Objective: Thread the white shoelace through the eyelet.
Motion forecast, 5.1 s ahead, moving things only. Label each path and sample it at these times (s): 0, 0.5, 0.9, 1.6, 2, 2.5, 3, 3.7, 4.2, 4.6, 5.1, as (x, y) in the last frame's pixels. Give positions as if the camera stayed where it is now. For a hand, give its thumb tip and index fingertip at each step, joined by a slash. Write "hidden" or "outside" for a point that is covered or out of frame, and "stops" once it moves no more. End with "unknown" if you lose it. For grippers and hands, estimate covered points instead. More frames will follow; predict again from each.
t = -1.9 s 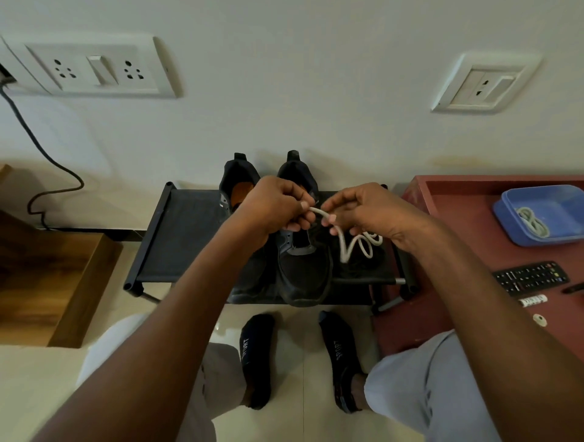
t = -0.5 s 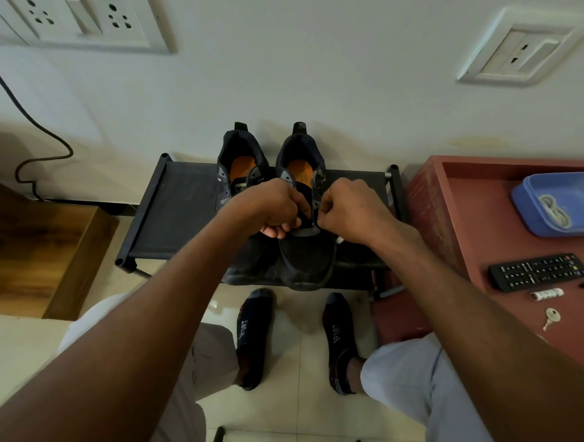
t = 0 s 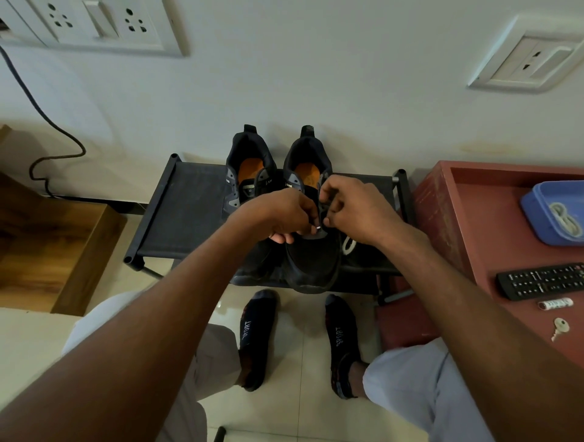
white shoelace: (348, 245) (349, 244) (350, 239) (352, 241) (350, 245) (310, 210) (337, 224) (360, 224) (381, 214) stops
left hand: (314, 227)/(318, 223) (319, 223)/(319, 219) (312, 219)/(313, 219) (327, 226)/(316, 224) (317, 215)/(312, 219) (275, 170)/(270, 173) (310, 228)/(309, 183) (298, 247)/(310, 188) (276, 217)/(297, 203) (288, 238)/(300, 204) (296, 237)/(301, 202)
right hand: (326, 220)/(321, 201) (323, 209)/(314, 196) (335, 210)/(320, 198) (329, 209)/(318, 198) (322, 198)/(328, 196) (323, 205)/(324, 201) (324, 183)/(315, 190) (329, 160)/(320, 157) (304, 219)/(301, 220) (301, 219)/(298, 220) (304, 217)/(300, 207)

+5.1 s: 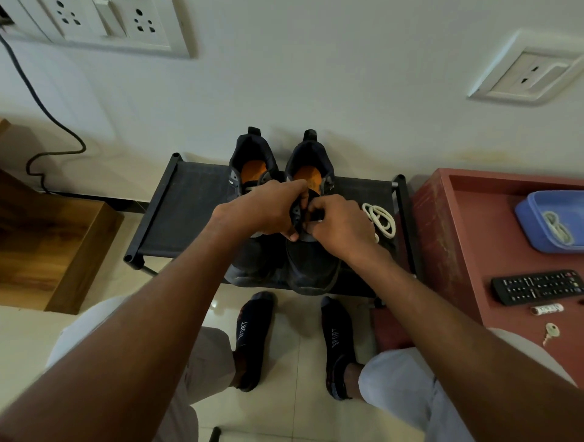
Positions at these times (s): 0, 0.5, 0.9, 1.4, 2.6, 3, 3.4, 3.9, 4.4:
white shoelace: (380, 221) (380, 221) (379, 218) (378, 214) (302, 215) (317, 202) (296, 199) (300, 220) (297, 199)
left hand: (297, 239)/(303, 206) (294, 240)/(304, 197) (296, 237)/(297, 185) (306, 239)/(290, 230) (314, 186)/(300, 197) (315, 220)/(300, 216) (298, 178)/(302, 174) (304, 232)/(286, 221) (298, 150)/(290, 167)
right hand: (306, 220)/(302, 210) (308, 220)/(307, 224) (312, 229)/(303, 220) (311, 254)/(306, 208) (313, 255)/(308, 203) (314, 254)/(308, 201) (318, 253)/(315, 197) (315, 253)/(310, 201) (318, 253)/(313, 196)

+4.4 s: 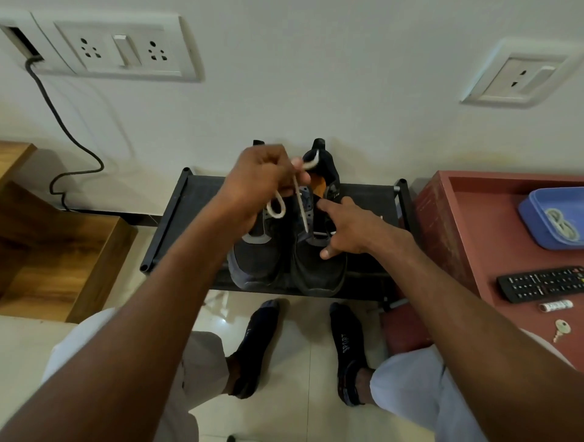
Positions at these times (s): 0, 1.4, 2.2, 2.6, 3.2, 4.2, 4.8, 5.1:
white shoelace: (300, 205) (264, 250) (256, 243) (258, 239) (322, 173) (321, 210) (311, 239) (341, 245)
left hand: (300, 159)/(293, 175) (296, 213)/(282, 225) (286, 175)/(283, 201) (321, 147)/(311, 177) outside unknown
right hand: (324, 257)/(317, 202) (320, 258)/(313, 201) (321, 259)/(316, 203) (326, 218)/(340, 204) (411, 41)/(381, 33) unknown

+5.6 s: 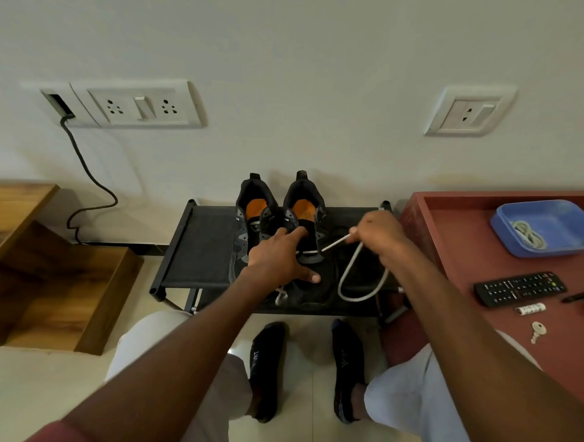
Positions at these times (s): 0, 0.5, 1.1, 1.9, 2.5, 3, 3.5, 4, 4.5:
white shoelace: (347, 269) (348, 294) (352, 285) (309, 256) (350, 130) (327, 244) (323, 244) (321, 263) (314, 262)
left hand: (317, 281)/(306, 236) (316, 282)/(304, 238) (317, 281)/(307, 235) (271, 113)/(283, 111) outside (297, 226)/(289, 241) (335, 294)/(345, 284) (299, 247)/(297, 251) (292, 249)/(289, 252)
right hand: (347, 236)/(353, 239) (317, 253)/(322, 252) (343, 245)/(337, 246) (363, 136)/(355, 127) outside (380, 72)/(376, 76) (347, 209)/(343, 210) (317, 245)/(309, 242) (305, 257)/(306, 245)

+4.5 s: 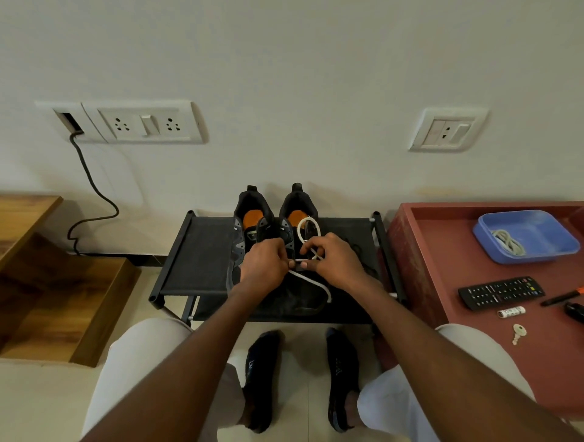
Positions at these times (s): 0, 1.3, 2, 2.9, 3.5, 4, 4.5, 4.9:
white shoelace: (308, 269) (300, 230) (307, 184) (285, 259) (302, 260) (301, 260) (286, 259) (285, 260)
left hand: (287, 257)/(284, 259) (272, 17)/(292, 37) outside (244, 212)/(244, 212) (296, 264)/(281, 263) (286, 260)/(280, 257) (277, 247)/(299, 233) (276, 251)/(295, 235)
right hand: (300, 264)/(301, 252) (357, 59)/(356, 43) outside (313, 218)/(314, 222) (306, 241)/(308, 243) (307, 242)/(307, 244) (305, 247)/(302, 251) (299, 248)/(296, 249)

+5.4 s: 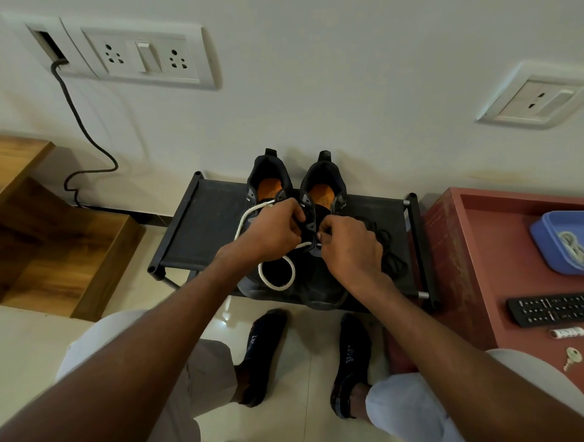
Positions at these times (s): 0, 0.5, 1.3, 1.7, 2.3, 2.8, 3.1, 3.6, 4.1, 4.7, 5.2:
white shoelace: (305, 245) (303, 248) (308, 244) (307, 244) (324, 244) (296, 246) (316, 242) (297, 245) (297, 245) (294, 245) (291, 246)
left hand: (295, 237)/(302, 220) (304, 235)/(305, 228) (309, 230)/(307, 230) (307, 229)/(305, 232) (321, 232)/(312, 233) (315, 213)/(302, 215) (310, 241)/(299, 238) (319, 221)/(302, 223) (280, 156)/(284, 168) (305, 185)/(293, 194) (306, 234)/(294, 231)
right hand: (319, 230)/(319, 229) (317, 237)/(315, 229) (322, 247)/(317, 224) (323, 257)/(319, 227) stops

